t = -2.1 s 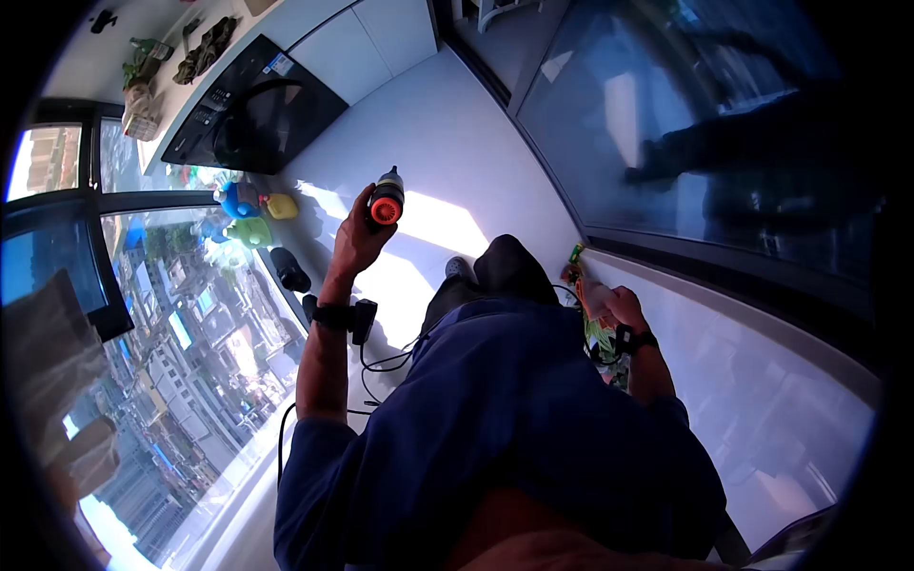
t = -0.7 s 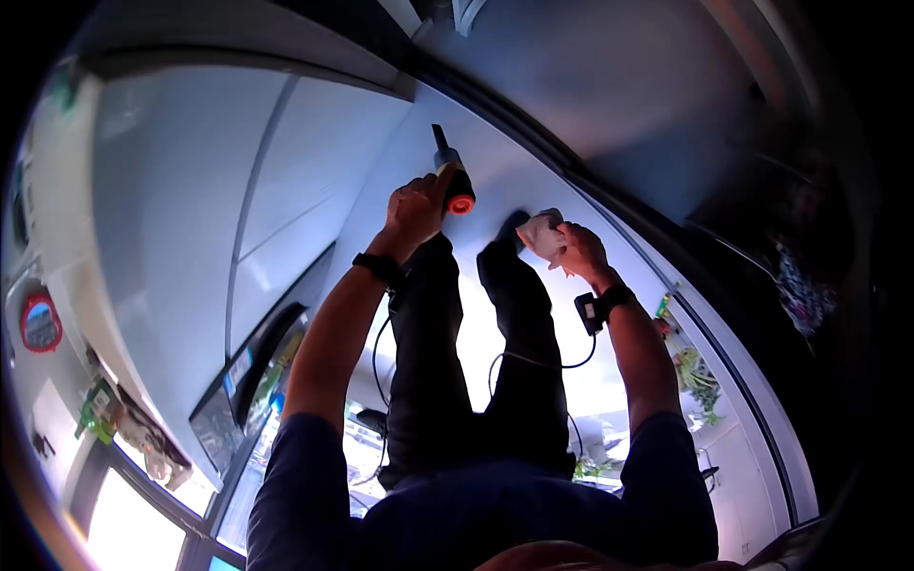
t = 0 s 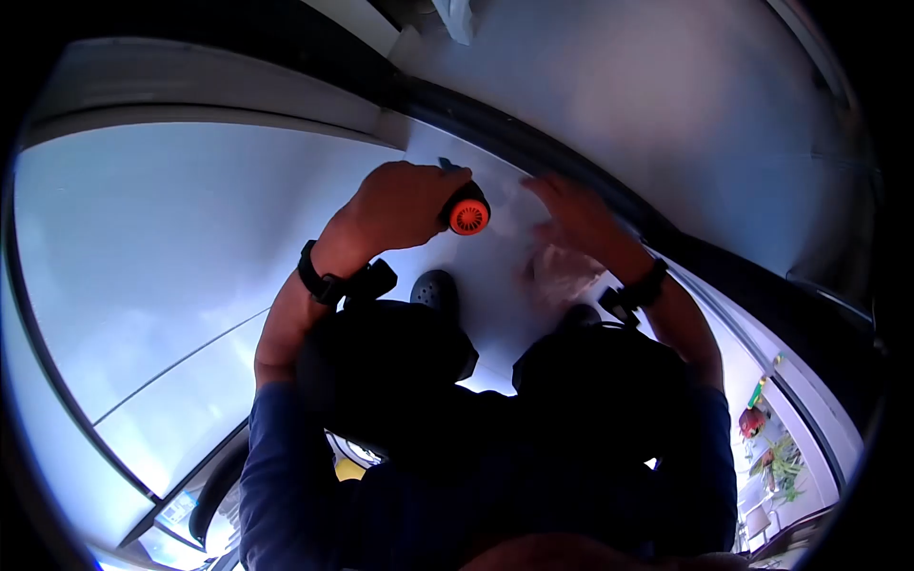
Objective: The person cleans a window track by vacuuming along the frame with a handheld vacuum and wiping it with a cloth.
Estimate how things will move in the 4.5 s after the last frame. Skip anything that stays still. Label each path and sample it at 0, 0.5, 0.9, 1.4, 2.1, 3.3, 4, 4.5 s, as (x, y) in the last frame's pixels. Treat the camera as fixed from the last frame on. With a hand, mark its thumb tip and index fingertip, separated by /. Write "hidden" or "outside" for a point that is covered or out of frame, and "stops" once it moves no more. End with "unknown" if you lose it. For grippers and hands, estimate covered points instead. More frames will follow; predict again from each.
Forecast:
black handheld vacuum with orange cap: (463, 204) (549, 205) (630, 122) (610, 93) (578, 48) (502, 37) (473, 22) (498, 38)
left hand: (442, 217)/(465, 178) (508, 197)/(536, 168) (475, 400)/(517, 366) (510, 322)/(545, 258) (524, 288)/(573, 243) (477, 292)/(521, 252) (452, 302)/(494, 254) (434, 289)/(466, 245)
right hand: (540, 233)/(530, 196) (512, 204)/(521, 146) (595, 130)/(617, 101) (576, 101)/(586, 90) (547, 56)/(557, 45) (475, 51)/(486, 42) (442, 39)/(456, 32) (474, 56)/(483, 47)

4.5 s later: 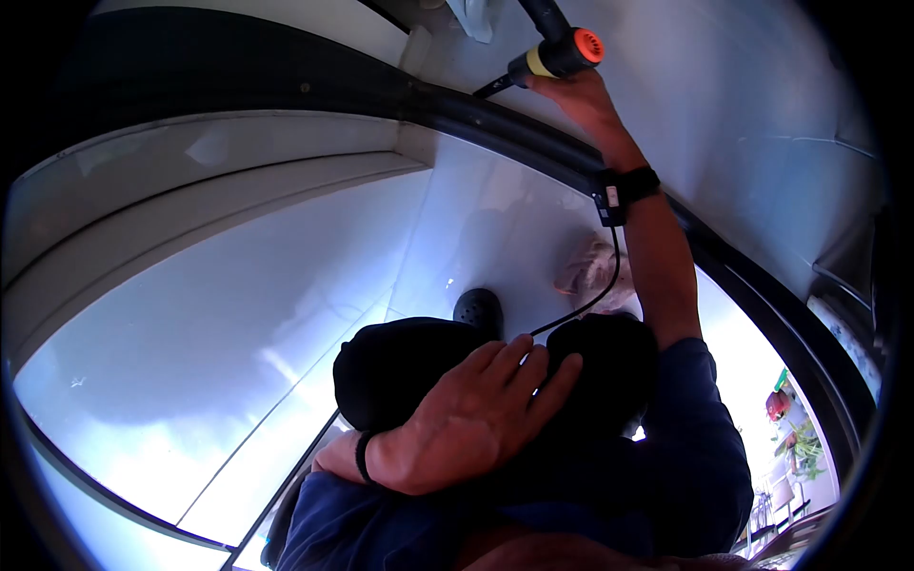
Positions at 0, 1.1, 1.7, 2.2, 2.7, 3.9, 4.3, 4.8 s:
black handheld vacuum with orange cap: (553, 59) (529, 61) (483, 113) (472, 89) (476, 103) (461, 59) (443, 51) (428, 32)
left hand: (540, 401)/(572, 363) (538, 427)/(575, 390) (534, 435)/(573, 400) (522, 437)/(563, 406) (518, 439)/(559, 409) (506, 436)/(546, 407) (500, 430)/(543, 403) (497, 434)/(540, 408)
right hand: (529, 83)/(535, 68) (503, 85)/(512, 63) (461, 137)/(475, 93) (440, 115)/(454, 95) (446, 124)/(463, 102) (440, 92)/(450, 61) (431, 82)/(435, 52) (415, 73)/(422, 44)

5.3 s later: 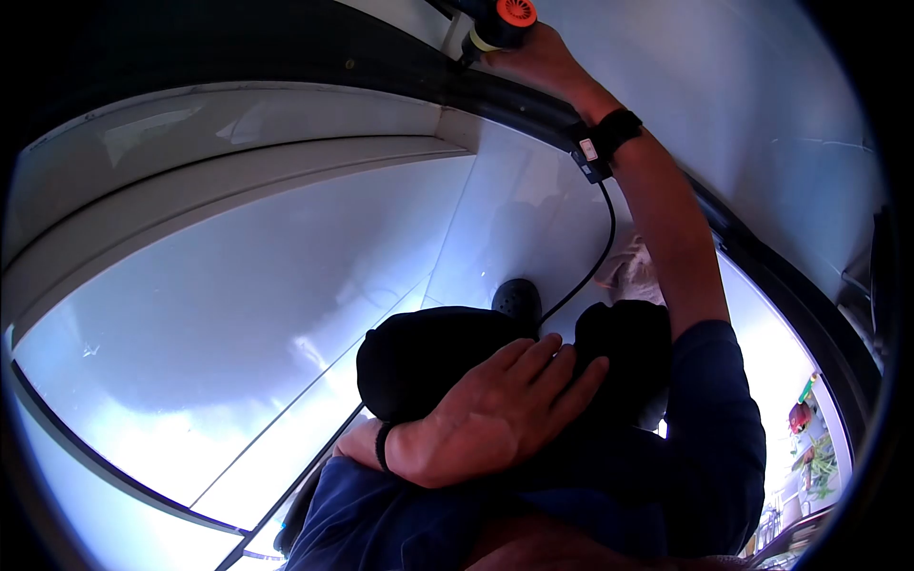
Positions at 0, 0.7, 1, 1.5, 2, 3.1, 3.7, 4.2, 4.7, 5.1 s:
black handheld vacuum with orange cap: (497, 29) (517, 49) (560, 58) (527, 49) (520, 48) (709, 86) (714, 131) (720, 135) (636, 69) (617, 51)
left hand: (559, 395)/(601, 362) (546, 365)/(577, 326) (525, 321)/(549, 281) (531, 311)/(554, 269) (551, 319)/(575, 275) (581, 316)/(617, 277) (617, 307)/(645, 271) (628, 304)/(658, 264) (611, 315)/(649, 264) (594, 318)/(630, 271)
right hand: (485, 61)/(487, 35) (505, 77)/(510, 49) (548, 87)/(553, 63) (509, 71)/(517, 51) (501, 73)/(512, 54) (692, 108)/(698, 81) (689, 146)/(699, 123) (697, 145)/(707, 124) (615, 89)/(619, 70) (597, 72)/(598, 53)

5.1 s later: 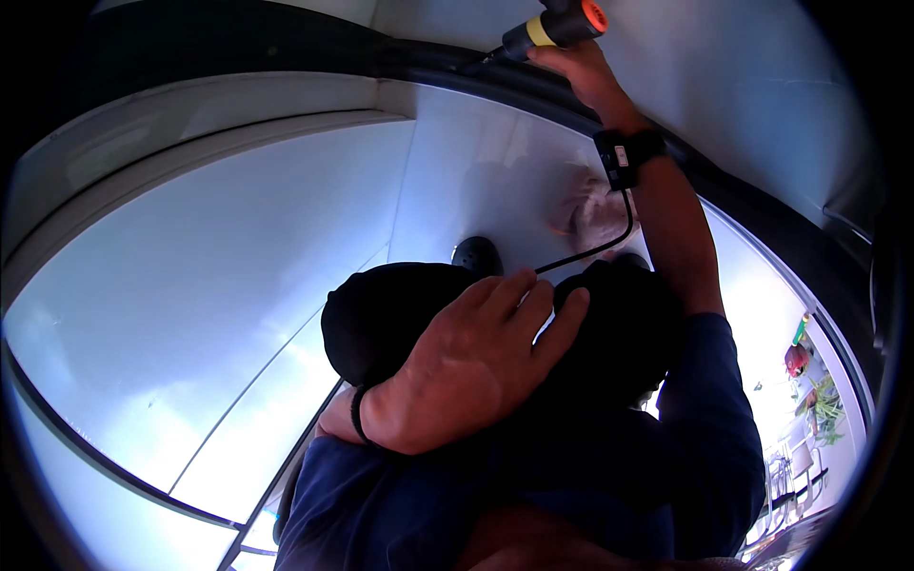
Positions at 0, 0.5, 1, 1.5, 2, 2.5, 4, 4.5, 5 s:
black handheld vacuum with orange cap: (553, 29) (527, 29) (496, 31) (493, 125) (478, 132) (452, 70) (575, 171) (631, 221) (658, 240)
left hand: (545, 347)/(581, 296) (529, 349)/(558, 296) (508, 335)/(538, 284) (539, 369)/(573, 318) (541, 370)/(571, 323) (532, 361)/(555, 315) (491, 369)/(546, 308) (525, 308)/(556, 254) (562, 211)/(558, 191)
right hand: (530, 54)/(530, 33) (502, 59)/(509, 38) (473, 63)/(482, 38) (489, 131)/(484, 84) (481, 131)/(465, 89) (438, 93)/(443, 54) (565, 169)/(575, 128) (626, 217)/(640, 186) (644, 238)/(665, 207)

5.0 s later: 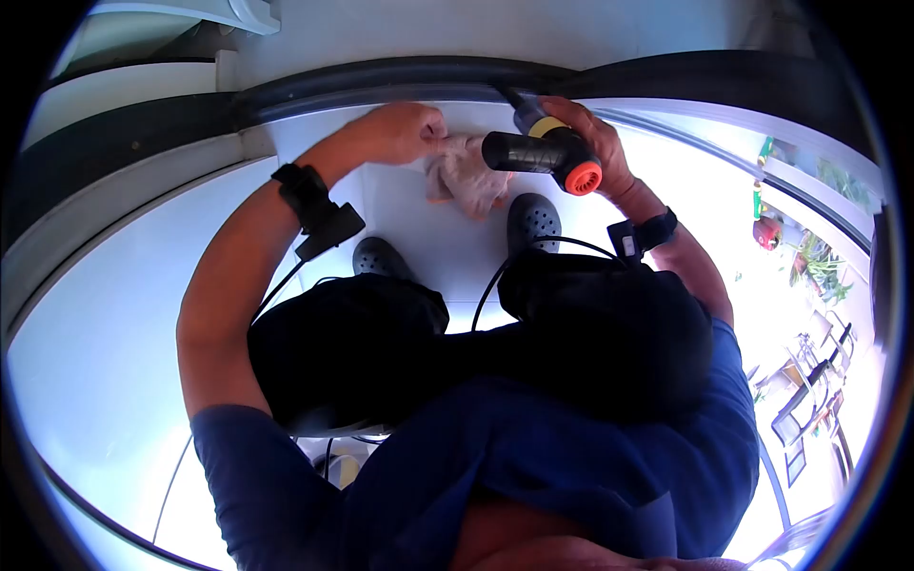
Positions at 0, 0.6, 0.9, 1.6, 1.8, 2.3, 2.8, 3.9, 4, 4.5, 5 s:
black handheld vacuum with orange cap: (557, 144) (532, 114) (543, 135) (532, 121) (505, 93) (506, 49) (526, 14) (510, 18) (512, 23) (443, 28) (296, 41)
left hand: (441, 155)/(435, 138) (428, 162)/(422, 146) (438, 157)/(433, 143) (417, 173)/(414, 158) (419, 177)/(415, 161) (373, 116)/(366, 103) (345, 101)/(333, 72) (356, 109)/(340, 81) (356, 109)/(340, 81) (352, 170)/(354, 152) (368, 246)/(347, 224)
right hand: (544, 151)/(546, 105) (504, 126)/(528, 78) (519, 137)/(529, 88) (507, 137)/(519, 87) (477, 118)/(494, 76) (472, 79)/(480, 34) (492, 35)/(504, 9) (494, 50)/(482, 8) (497, 53)/(483, 10) (424, 58)/(419, 17) (292, 75)/(290, 53)

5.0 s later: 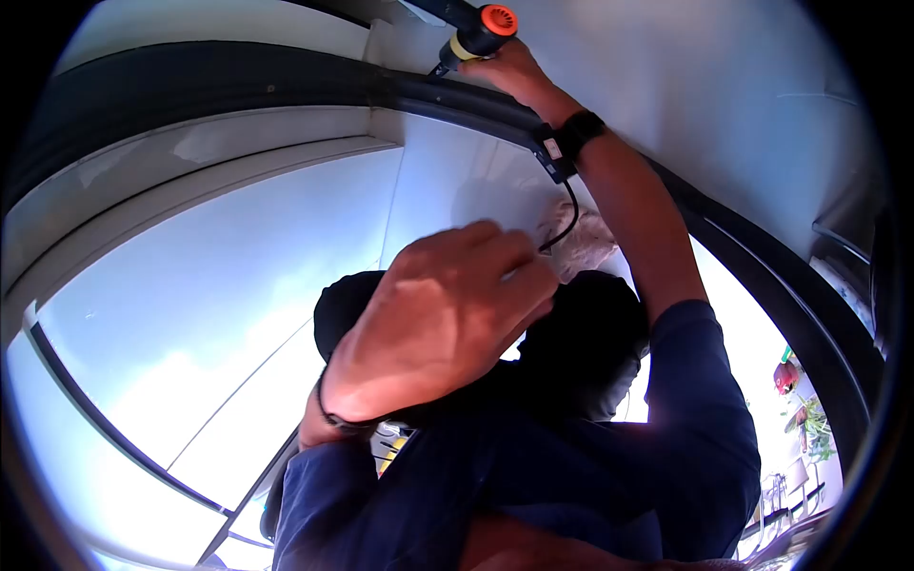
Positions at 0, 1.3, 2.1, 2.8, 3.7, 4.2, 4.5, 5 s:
black handheld vacuum with orange cap: (473, 39) (429, 58) (647, 115) (669, 266) (718, 383) (720, 386) (718, 387) (705, 386)
left hand: (528, 306)/(528, 289) (605, 288)/(605, 272) (467, 148)/(517, 150) (358, 192)/(427, 158) (773, 325)/(797, 284) (767, 321)/(804, 303) (765, 353)/(804, 330) (749, 292)/(774, 267)
right hand: (459, 70)/(462, 47) (419, 84)/(423, 49) (607, 135)/(627, 108) (639, 281)/(653, 236) (693, 386)/(731, 365) (696, 380)/(730, 363) (694, 381)/(727, 365) (684, 384)/(716, 375)

